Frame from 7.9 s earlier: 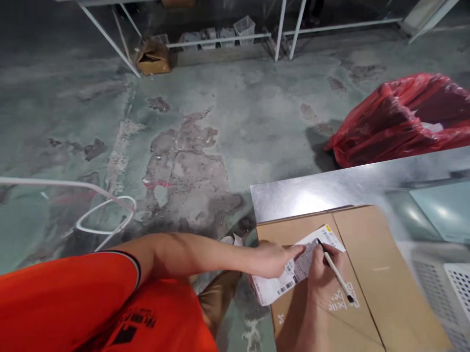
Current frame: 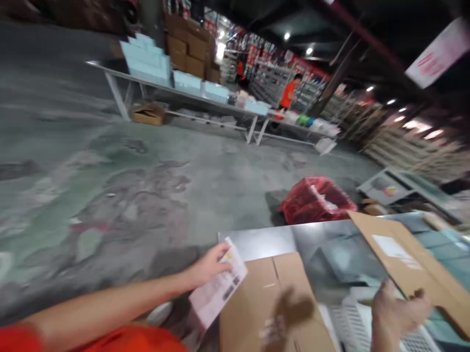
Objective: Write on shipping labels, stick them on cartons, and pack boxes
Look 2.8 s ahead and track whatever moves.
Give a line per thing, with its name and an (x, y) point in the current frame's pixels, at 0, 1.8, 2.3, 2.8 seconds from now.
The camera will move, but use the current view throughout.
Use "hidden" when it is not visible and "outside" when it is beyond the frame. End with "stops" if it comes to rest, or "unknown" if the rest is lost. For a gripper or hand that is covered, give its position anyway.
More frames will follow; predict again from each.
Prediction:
strip of shipping labels: (218, 286) hidden hidden (233, 286)
flattened brown carton: (270, 308) hidden hidden (372, 244)

